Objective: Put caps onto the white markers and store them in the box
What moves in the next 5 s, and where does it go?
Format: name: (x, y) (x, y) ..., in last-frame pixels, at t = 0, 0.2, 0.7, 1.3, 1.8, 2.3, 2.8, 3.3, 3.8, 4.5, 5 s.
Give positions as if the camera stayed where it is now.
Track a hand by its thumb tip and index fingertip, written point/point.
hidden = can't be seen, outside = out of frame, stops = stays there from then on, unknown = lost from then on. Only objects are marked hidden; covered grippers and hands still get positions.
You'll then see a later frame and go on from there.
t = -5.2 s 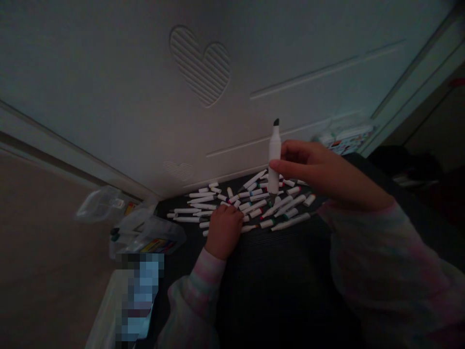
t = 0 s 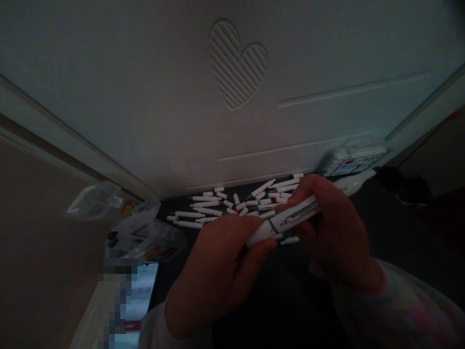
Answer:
white dual-tip marker: (305, 209) (300, 211) (243, 161) (199, 195) (186, 233) (189, 238) (181, 222) (208, 209) (221, 208) (199, 204) (231, 209)
white cap with green end: (258, 235) (256, 236) (233, 217) (251, 211) (239, 245) (242, 249) (236, 235) hidden hidden (217, 215) (247, 232)
left hand: (267, 242)/(269, 234) (270, 243)/(270, 237) (240, 202)/(250, 209) (212, 192)/(216, 180) (176, 202)/(174, 240) (183, 210)/(182, 247) (191, 195)/(185, 233) (233, 199)/(225, 220) (239, 201)/(230, 218) (190, 189)/(191, 195) (223, 194)/(236, 204)
right hand: (277, 187)/(296, 210) (283, 181)/(294, 209) (259, 208)/(253, 202) (248, 219)/(244, 216) (243, 252)/(239, 247) (246, 255)/(243, 259) (261, 229)/(256, 214) (285, 205)/(281, 203) (276, 217)/(271, 216) (266, 235)/(260, 229) (253, 249)/(245, 236)

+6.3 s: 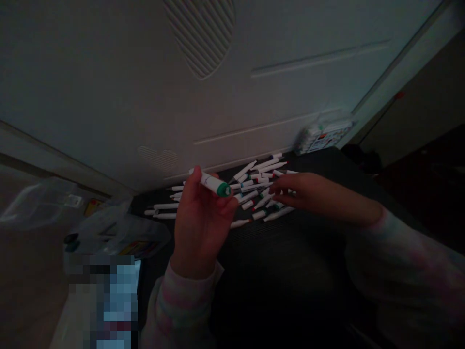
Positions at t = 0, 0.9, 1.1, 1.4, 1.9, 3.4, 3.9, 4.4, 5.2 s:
white dual-tip marker: (201, 177) (185, 177) (184, 178) (188, 181) (194, 182) (221, 187) (222, 187) (214, 186) (155, 186)
white cap with green end: (218, 186) (201, 187) (200, 189) (201, 193) (208, 199) (233, 206) (232, 208) (237, 227) (213, 233)
white cap with green end: hidden hidden hidden (266, 203) (264, 203) (241, 200) (242, 202) (246, 218) (257, 190)
left hand: (200, 169)/(209, 183) (183, 168)/(194, 182) (183, 169)/(195, 181) (187, 171)/(199, 183) (196, 173)/(206, 187) (220, 176)/(227, 188) (220, 176)/(229, 187) (216, 177)/(227, 194) (170, 180)/(191, 195)
right hand: (276, 196)/(272, 197) (281, 204)/(281, 207) (280, 202)/(276, 204) (271, 210)/(263, 199) (267, 213)/(263, 205) (243, 209)/(240, 206) (243, 211)/(244, 209) (248, 227)/(253, 232) (253, 207)/(253, 190)

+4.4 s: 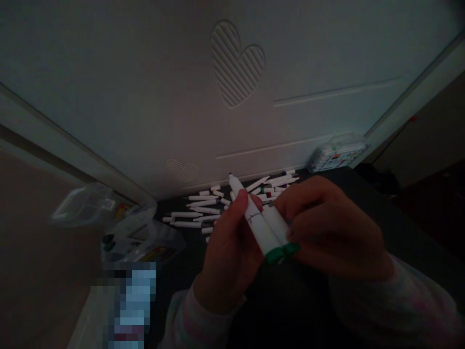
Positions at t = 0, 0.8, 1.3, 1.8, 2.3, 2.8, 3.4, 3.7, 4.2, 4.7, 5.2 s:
white dual-tip marker: (244, 200) (203, 198) (187, 194) (191, 219) (194, 217) (217, 209) (235, 211) (236, 211) stops
white cap with green end: (266, 239) (253, 243) (253, 219) (250, 225) (245, 228) (241, 233) (251, 236) (253, 239) (256, 243) stops
white cap with green end: (281, 232) (287, 208) (280, 214) (271, 226) (267, 224) (269, 220) (262, 229) (263, 231) (265, 234) (266, 238) (266, 239)
left hand: (245, 192)/(257, 208) (218, 194)/(228, 208) (221, 196)/(225, 201) (178, 191)/(186, 226) (173, 190)/(183, 219) (205, 185)/(220, 201) (224, 186)/(236, 207) (226, 187)/(237, 209) stops
right hand: (281, 240)/(291, 245) (282, 222)/(286, 208) (257, 242)/(254, 218) (248, 236)/(248, 225) (249, 246)/(244, 223) (269, 231)/(256, 218) (267, 243)/(259, 239) (271, 247)/(264, 243) (267, 248)/(265, 242) (273, 254)/(271, 251) (273, 257)/(273, 253)

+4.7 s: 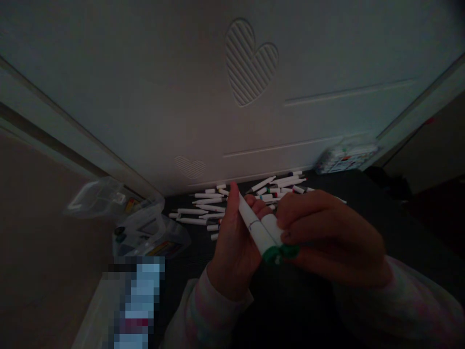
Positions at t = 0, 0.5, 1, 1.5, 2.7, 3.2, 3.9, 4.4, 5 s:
white dual-tip marker: (246, 210) (246, 211) (247, 211) (247, 213) (248, 215) (245, 216) (243, 215) (244, 215) (234, 212)
white cap with green end: (263, 241) (263, 242) (264, 244) (264, 246) (266, 249) (267, 257) (266, 254) (265, 254) (264, 261)
white cap with green end: (278, 236) (278, 236) (278, 238) (278, 239) (280, 242) (279, 247) (278, 247) (276, 248) (294, 218)
left hand: (233, 187)/(248, 206) (236, 185)/(248, 206) (238, 184)/(248, 209) (238, 185)/(249, 207) (239, 185)/(246, 211) (236, 183)/(244, 207) (233, 181)/(243, 205) (234, 182)/(243, 206) (234, 179)/(246, 192)
right hand: (284, 252)/(283, 248) (284, 254)/(285, 250) (285, 257)/(285, 253) (285, 257)/(285, 253) (287, 260)/(286, 257) (287, 268)/(288, 269) (285, 267)/(286, 265) (284, 268)/(286, 270) (287, 237)/(294, 220)

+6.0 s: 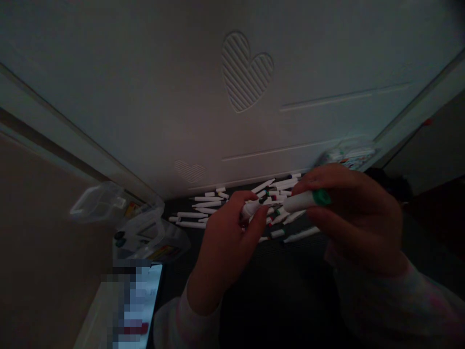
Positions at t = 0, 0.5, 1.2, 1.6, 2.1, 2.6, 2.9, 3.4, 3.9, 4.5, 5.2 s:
white dual-tip marker: (247, 212) (244, 213) (236, 212) (236, 212) (233, 216) (235, 214) (239, 212) (244, 214) (244, 215) (236, 215) (212, 211)
white cap with green end: (306, 201) (306, 197) (306, 195) (305, 193) (301, 190) (288, 196) (296, 192) (287, 199) (269, 207) (237, 192) (174, 197)
left hand: (268, 212)/(264, 204) (262, 211)/(258, 203) (252, 209)/(251, 203) (252, 209)/(253, 208) (252, 209)/(249, 217) (254, 209)/(255, 215) (254, 207)/(251, 210) (252, 213)/(250, 208) (256, 216)/(254, 205) (260, 211)/(255, 191) (141, 194)/(194, 171)
right hand: (305, 213)/(307, 191) (309, 206)/(306, 183) (311, 203)/(307, 178) (309, 200)/(307, 176) (305, 189)/(306, 169) (294, 200)/(294, 176) (300, 198)/(306, 171) (295, 207)/(293, 186) (278, 219)/(270, 196) (284, 216)/(274, 191) (243, 237)/(245, 239)

